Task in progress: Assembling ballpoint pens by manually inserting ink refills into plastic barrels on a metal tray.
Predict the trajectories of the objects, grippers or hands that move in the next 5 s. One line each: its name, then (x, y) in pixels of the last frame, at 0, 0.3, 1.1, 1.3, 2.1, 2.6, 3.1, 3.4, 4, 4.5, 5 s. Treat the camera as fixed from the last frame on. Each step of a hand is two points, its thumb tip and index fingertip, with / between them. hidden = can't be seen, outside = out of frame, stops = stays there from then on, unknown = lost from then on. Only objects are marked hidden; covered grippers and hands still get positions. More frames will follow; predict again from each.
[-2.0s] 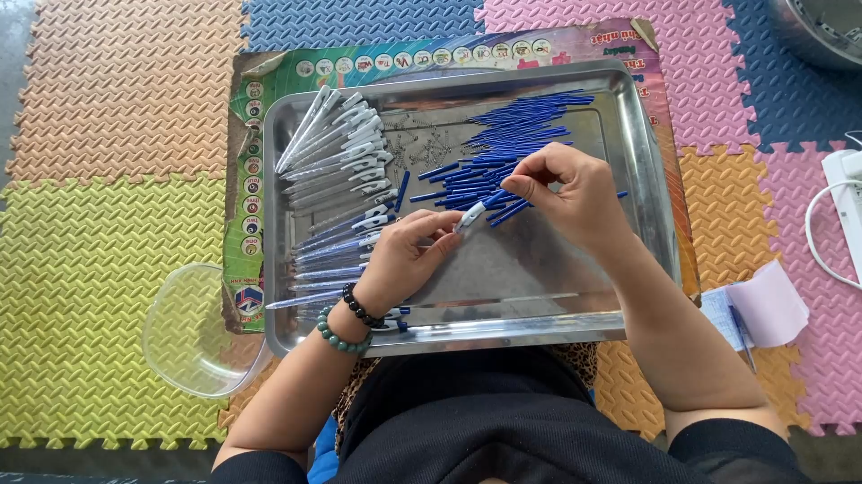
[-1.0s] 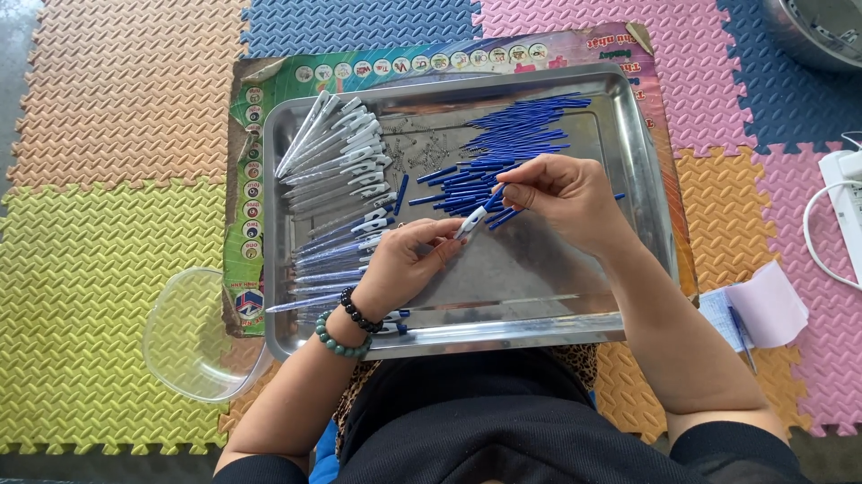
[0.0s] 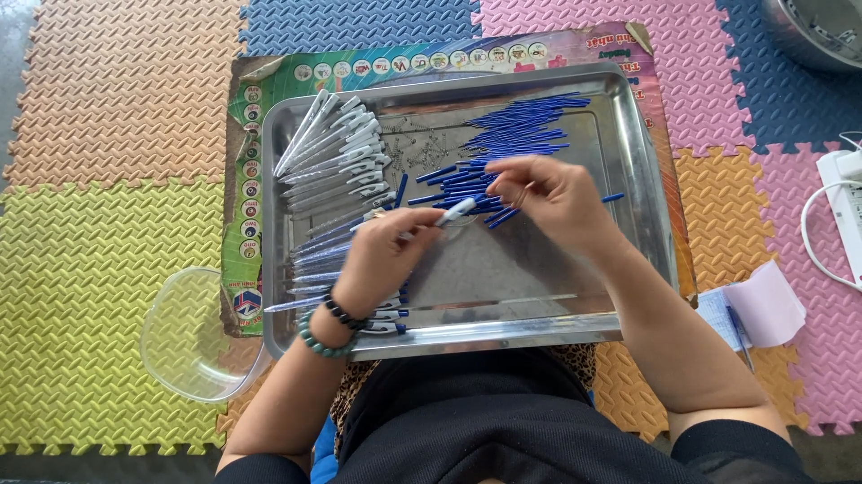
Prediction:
clear pen barrel with white clip: (431, 226) (343, 226) hidden hidden (340, 233) stops
clear pen barrel with white clip: (339, 221) (339, 221) (348, 213) (350, 212) (453, 230) (448, 229) (451, 231) (458, 238) stops
short blue plunger tube: hidden hidden hidden hidden hidden (550, 204) (550, 204) (550, 204) (548, 203) (508, 192) (500, 190)
thin blue ink refill: hidden hidden hidden hidden hidden (516, 157) (500, 175) (505, 182) hidden hidden hidden
small metal spring: hidden hidden hidden (441, 147) (469, 179) hidden hidden hidden hidden hidden hidden
left hand: (433, 230)/(443, 210) (343, 224)/(350, 215) (344, 215)/(346, 209) (352, 209)/(354, 199) (451, 236)/(455, 219) (446, 236)/(445, 221) (447, 238)/(447, 221) (453, 245)/(457, 227) (460, 241)/(464, 226) stops
right hand: (496, 186)/(490, 171) (516, 166)/(513, 162) (442, 154)/(444, 149) (452, 150)/(440, 145) (488, 185)/(478, 178) (547, 154)/(553, 148) (531, 159)/(525, 155) (541, 153)/(525, 152) (559, 201)/(562, 193) (522, 187)/(522, 181) (514, 179)/(514, 171)

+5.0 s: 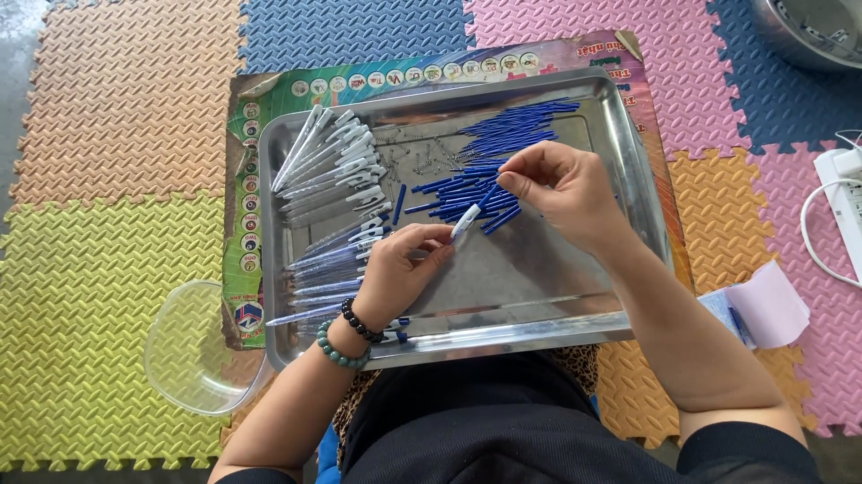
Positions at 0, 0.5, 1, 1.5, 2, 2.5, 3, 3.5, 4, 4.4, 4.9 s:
clear pen barrel with white clip: (448, 241) (450, 238) (447, 238) (450, 243) (448, 244) (449, 247) (336, 238) (335, 241) stops
clear pen barrel with white clip: hidden hidden hidden (336, 218) (336, 218) (336, 218) (336, 218) (339, 221) (416, 222) (427, 227) (431, 234)
small metal spring: hidden hidden hidden hidden hidden hidden hidden hidden (462, 187) (469, 199) (466, 207)
left hand: (450, 249)/(455, 226) (450, 248)/(456, 223) (447, 248)/(451, 225) (451, 257)/(455, 237) (452, 257)/(456, 235) (449, 257)/(455, 234) (326, 237)/(340, 232) (351, 228)/(352, 223) (421, 232)/(428, 216) (427, 239)/(437, 220) (433, 243)/(442, 223)
right hand: (503, 183)/(503, 174) (484, 192)/(486, 183) (481, 196)/(480, 199) (481, 200)/(481, 201) (479, 196)/(475, 206) (478, 188)/(483, 220) (437, 166)/(440, 166) (449, 166)/(448, 161) (471, 189)/(469, 183) (475, 200)/(472, 197) (475, 209)/(469, 207)

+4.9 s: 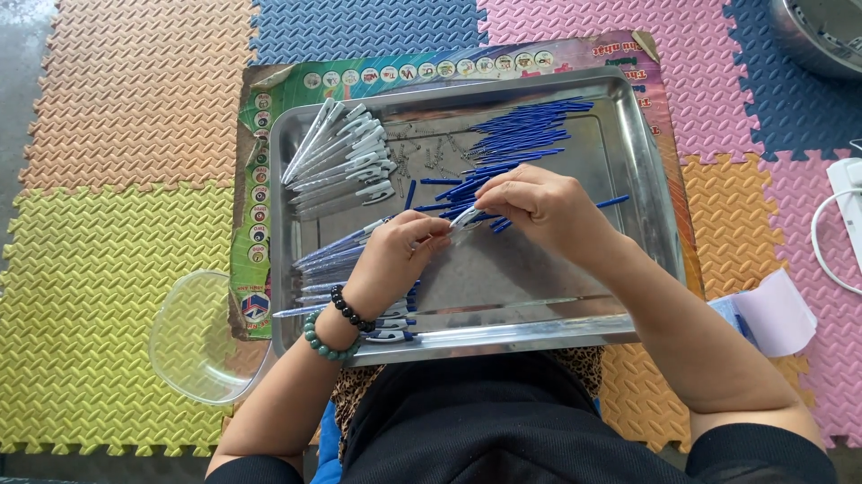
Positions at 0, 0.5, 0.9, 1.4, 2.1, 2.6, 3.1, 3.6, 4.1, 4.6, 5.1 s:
clear pen barrel with white clip: (443, 231) (444, 228) (444, 229) (453, 239) (462, 240) (467, 243) (458, 240) (456, 239) (454, 239) (454, 244) (431, 231)
short blue plunger tube: (577, 214) (577, 214) (577, 214) (577, 214) (527, 201) (529, 215) (522, 212) (504, 217) hidden hidden hidden
thin blue ink refill: hidden (510, 158) (498, 175) (503, 187) hidden hidden hidden hidden hidden hidden hidden
left hand: (443, 240)/(452, 220) (443, 239)/(450, 221) (444, 239)/(449, 222) (451, 248)/(459, 230) (461, 251)/(470, 231) (459, 256)/(471, 234) (457, 252)/(467, 230) (455, 250)/(464, 228) (453, 249)/(461, 229) (455, 252)/(463, 231) (425, 235)/(438, 224)
right hand: (487, 207)/(480, 205) (539, 157)/(548, 150) (530, 161)/(527, 159) (530, 163)/(521, 162) (531, 202)/(528, 197) (511, 219)/(507, 200) (526, 196)/(524, 196) (503, 213)/(500, 214) (493, 203)/(499, 215) (488, 199)/(500, 220) (481, 188)/(490, 213)

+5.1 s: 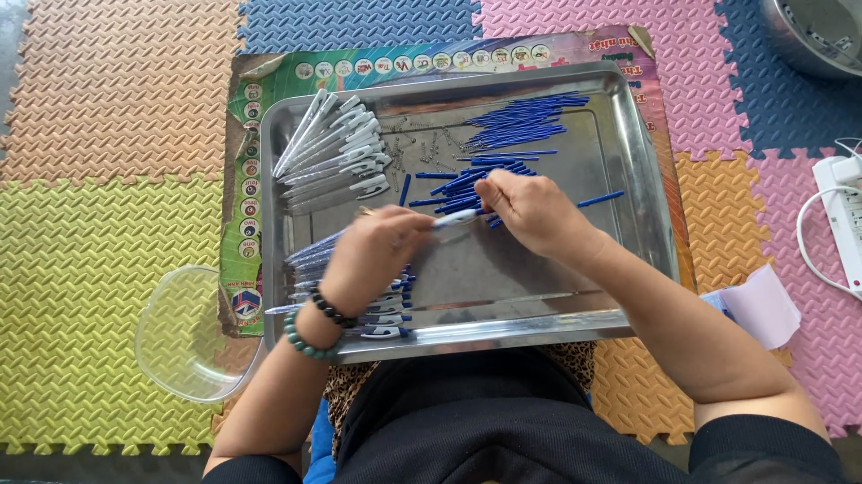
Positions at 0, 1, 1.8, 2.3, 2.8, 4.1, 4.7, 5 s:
clear pen barrel with white clip: (428, 226) hidden (321, 241) stops
clear pen barrel with white clip: (338, 199) (341, 198) (444, 223) (439, 223) (440, 224) (451, 236) stops
short blue plunger tube: (601, 199) (601, 199) (601, 199) (601, 199) hidden hidden (592, 203) (489, 162)
thin blue ink refill: hidden hidden hidden (516, 152) (503, 152) (505, 181) hidden hidden
left hand: (421, 230)/(435, 219) (348, 213)/(346, 201) (448, 231)/(456, 211) (442, 235)/(449, 212) (443, 236)/(451, 214) (451, 248)/(460, 231) (453, 243)/(463, 221) (451, 243)/(462, 216)
right hand: (478, 182)/(487, 208) (484, 173)/(478, 171) (492, 183)/(488, 178) (489, 184)/(484, 177) (523, 154)/(520, 145) (531, 158)/(522, 152) (599, 208)/(604, 197) (510, 183)/(505, 173)

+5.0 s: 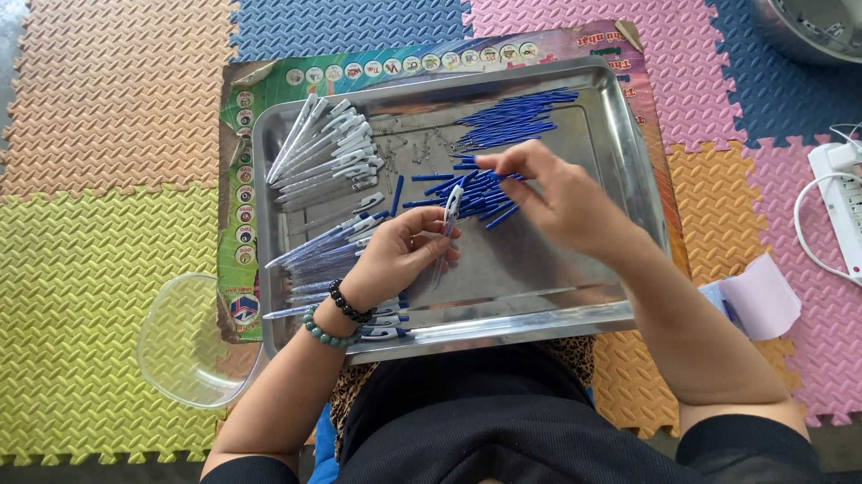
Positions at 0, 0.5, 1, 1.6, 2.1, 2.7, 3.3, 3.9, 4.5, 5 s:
clear pen barrel with white clip: (446, 234) (446, 239) (442, 236) (435, 230) (426, 227) (429, 228) (428, 229) (430, 228) (317, 223) hidden
short blue plunger tube: (482, 163) (460, 178) (462, 169) (472, 180) (478, 192) (475, 203) hidden hidden hidden hidden
left hand: (446, 244)/(457, 216) (449, 245)/(460, 220) (444, 240)/(455, 214) (438, 236)/(445, 205) (428, 235)/(441, 207) (424, 234)/(441, 210) (426, 236)/(441, 214) (430, 234)/(444, 213) (315, 225)/(330, 216) (362, 209)/(353, 215)
right hand: (504, 183)/(498, 173) (475, 185)/(470, 176) (475, 170)/(472, 163) (486, 176)/(479, 172) (490, 184)/(478, 173) (481, 198)/(477, 197) (470, 200)/(474, 205) (471, 183)/(484, 225) (445, 163)/(449, 162) (447, 162)/(451, 162)

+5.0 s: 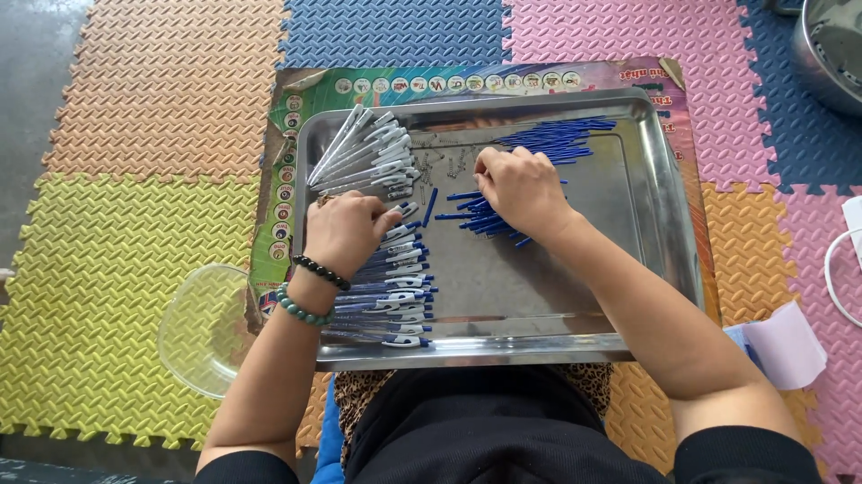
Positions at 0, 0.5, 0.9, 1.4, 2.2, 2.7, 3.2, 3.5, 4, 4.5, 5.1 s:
clear pen barrel with white clip: (377, 221) (411, 220) (430, 219) (447, 218) (440, 225) (443, 228) (447, 229) (458, 237) (452, 230) stops
short blue plunger tube: hidden hidden hidden hidden hidden hidden hidden hidden (516, 187) (490, 194) (491, 199)
thin blue ink refill: hidden hidden hidden hidden (506, 173) (506, 179) (509, 184) (501, 191) hidden hidden hidden
small metal spring: hidden (488, 201) (466, 209) hidden hidden hidden hidden hidden hidden hidden hidden
left hand: (395, 215)/(385, 220) (420, 224)/(426, 208) (434, 229)/(440, 213) (454, 224)/(459, 200) (435, 215)/(444, 198) (439, 219)/(449, 202) (441, 224)/(453, 206) (450, 230)/(463, 213) (442, 216)/(455, 193) (442, 222)/(455, 202) (443, 227)/(459, 207)
right hand: (482, 176)/(485, 176) (495, 197)/(494, 192) (471, 207)/(471, 202) (502, 199)/(489, 182) (540, 163)/(544, 162) (546, 163)/(546, 158) (548, 164)/(545, 160) (526, 169)/(522, 161) (526, 185)/(532, 180) (505, 190)/(502, 185) (512, 193)/(504, 183)

